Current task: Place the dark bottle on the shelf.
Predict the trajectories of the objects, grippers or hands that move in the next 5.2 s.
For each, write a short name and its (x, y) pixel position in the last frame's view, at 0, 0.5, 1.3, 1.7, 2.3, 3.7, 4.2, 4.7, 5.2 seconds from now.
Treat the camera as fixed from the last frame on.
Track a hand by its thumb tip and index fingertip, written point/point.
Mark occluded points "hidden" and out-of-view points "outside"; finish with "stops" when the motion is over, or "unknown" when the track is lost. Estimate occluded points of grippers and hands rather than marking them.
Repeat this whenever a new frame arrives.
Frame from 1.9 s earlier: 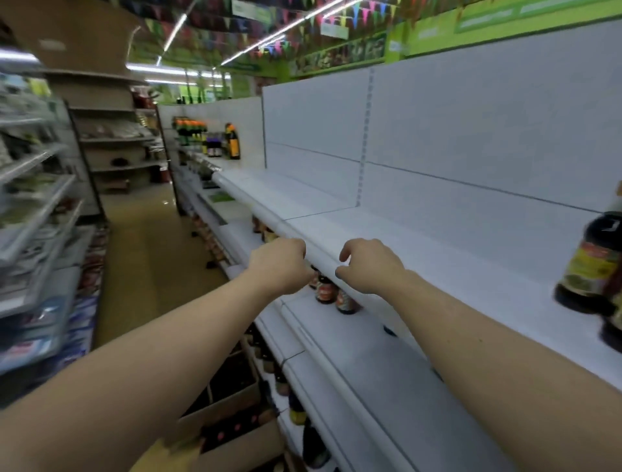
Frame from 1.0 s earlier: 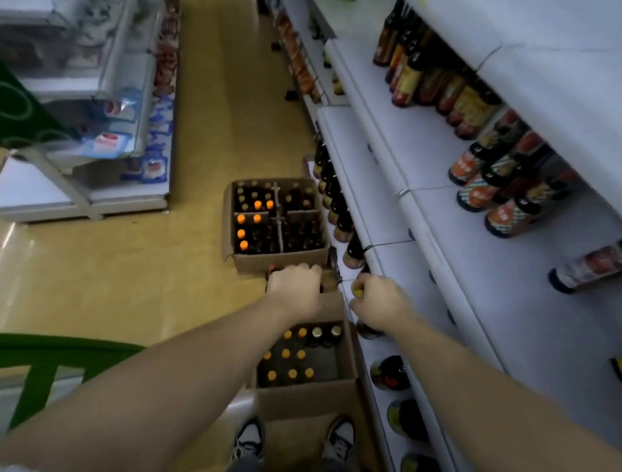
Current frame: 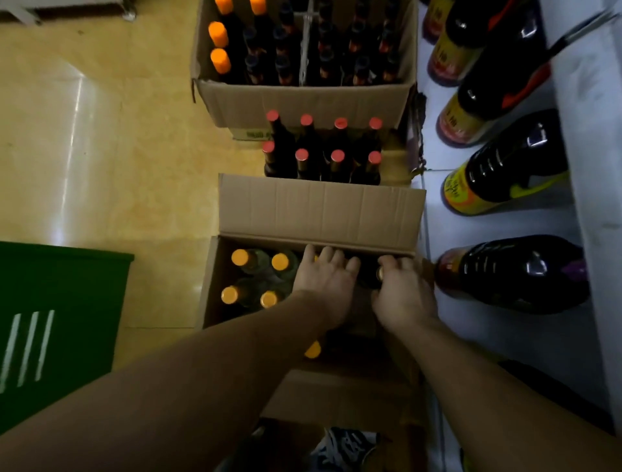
dark soy sauce bottle with gold cap: (377, 276) (378, 293) (383, 347) hidden hidden hidden hidden hidden hidden
left hand: (352, 297)/(353, 257) (350, 282)/(348, 258) (343, 354)/(331, 266) unknown
right hand: (378, 288)/(380, 259) (377, 285)/(374, 268) (419, 393)/(434, 329) unknown

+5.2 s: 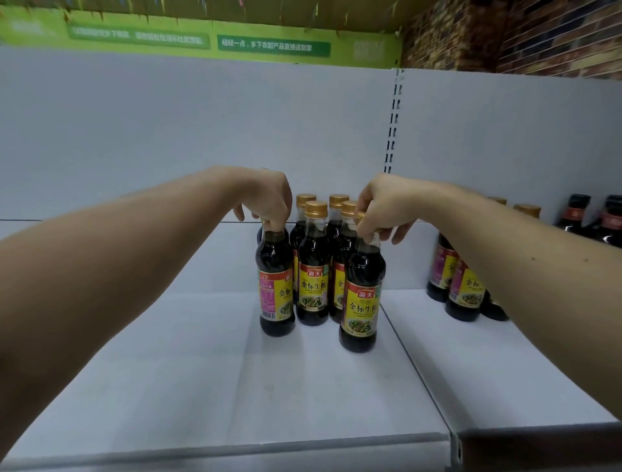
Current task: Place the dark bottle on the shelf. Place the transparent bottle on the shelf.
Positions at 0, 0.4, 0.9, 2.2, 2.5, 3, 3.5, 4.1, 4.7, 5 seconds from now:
dark soy sauce bottle with gold cap: (276, 280) (275, 277) (277, 275) (278, 268) (274, 267) (274, 267) (274, 267) hidden hidden hidden
dark soy sauce bottle with gold cap: (363, 290) (361, 288) (361, 289) (352, 285) (349, 283) (340, 304) (340, 304) hidden hidden hidden
left hand: (267, 227)/(279, 226) (269, 212)/(288, 222) (267, 222)/(293, 218) (270, 240)/(272, 190) (272, 259)/(255, 221) (249, 307)/(236, 288) outside unknown
right hand: (367, 236)/(363, 227) (368, 236)/(359, 222) (368, 237)/(359, 221) (366, 240)/(362, 225) (360, 237)/(354, 214) (338, 265)/(336, 250) outside unknown

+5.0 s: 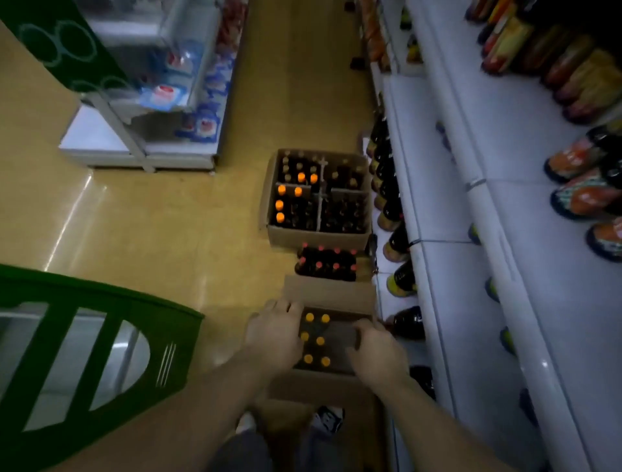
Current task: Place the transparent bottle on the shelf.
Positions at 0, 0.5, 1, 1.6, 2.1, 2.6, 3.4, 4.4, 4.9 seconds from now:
clear vinegar bottle with orange cap: (308, 358) hidden hidden hidden (308, 349) (318, 351) (328, 311) (451, 161) hidden
clear vinegar bottle with orange cap: (326, 361) (326, 361) (323, 362) (320, 364) (323, 356) (332, 352) (355, 324) outside hidden
left hand: (299, 334)/(301, 308) (309, 352)/(312, 335) (311, 362)/(311, 352) (309, 357)/(307, 356) (310, 358)/(309, 353) (319, 357)/(316, 346) (334, 308)/(326, 292) outside unknown
right hand: (346, 344)/(352, 324) (330, 352)/(331, 344) (322, 364)/(324, 352) (325, 361)/(325, 360) (328, 361)/(329, 358) (338, 356)/(339, 356) (373, 311)/(381, 314) unknown

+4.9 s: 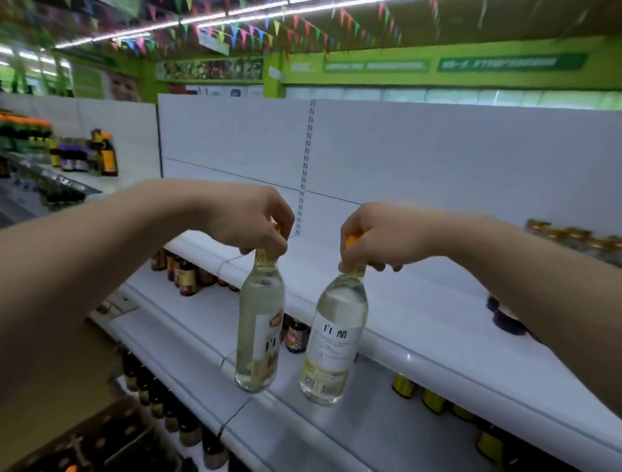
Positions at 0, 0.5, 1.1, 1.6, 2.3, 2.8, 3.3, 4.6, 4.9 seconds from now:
clear vinegar bottle with orange cap: (260, 319) (378, 264) (413, 244) (405, 242) stops
clear vinegar bottle with orange cap: (335, 329) (443, 269) (482, 261) (452, 257) (436, 251) (437, 250) (438, 251) (432, 248) (431, 248)
left hand: (282, 254)/(274, 254) (402, 186)/(399, 190) (433, 189)/(430, 192) (420, 200)/(422, 203) (417, 203)/(423, 205) (417, 205)/(430, 202) (422, 204)/(421, 198) (420, 204)/(422, 196) (422, 203)/(424, 191)
right hand: (340, 263)/(354, 264) (463, 197)/(476, 201) (496, 207)/(510, 209) (464, 209)/(476, 212) (442, 207)/(452, 208) (446, 211)/(454, 209) (443, 208)/(456, 213) (435, 206)/(450, 206) (434, 210)/(452, 205)

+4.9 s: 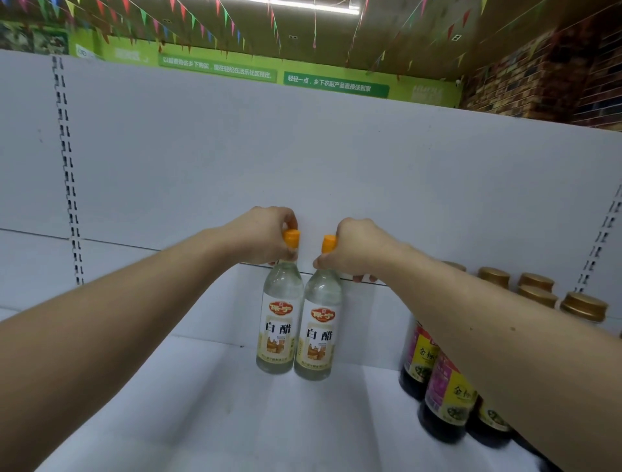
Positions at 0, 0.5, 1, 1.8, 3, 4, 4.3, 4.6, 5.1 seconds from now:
left hand: (296, 252)/(297, 230) (279, 255)/(274, 223) (343, 380)/(317, 349) unknown
right hand: (317, 263)/(341, 252) (336, 273)/(338, 246) (392, 400)/(391, 366) unknown

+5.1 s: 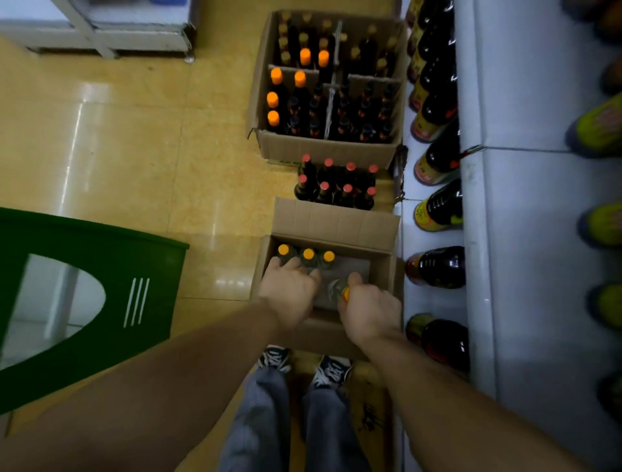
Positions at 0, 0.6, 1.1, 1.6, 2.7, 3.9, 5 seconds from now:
clear vinegar bottle with orange cap: (338, 291) (393, 332) hidden hidden hidden hidden hidden
left hand: (310, 293)/(310, 274) (318, 259)/(323, 198) unknown
right hand: (344, 291)/(352, 277) (436, 273)/(461, 257) unknown

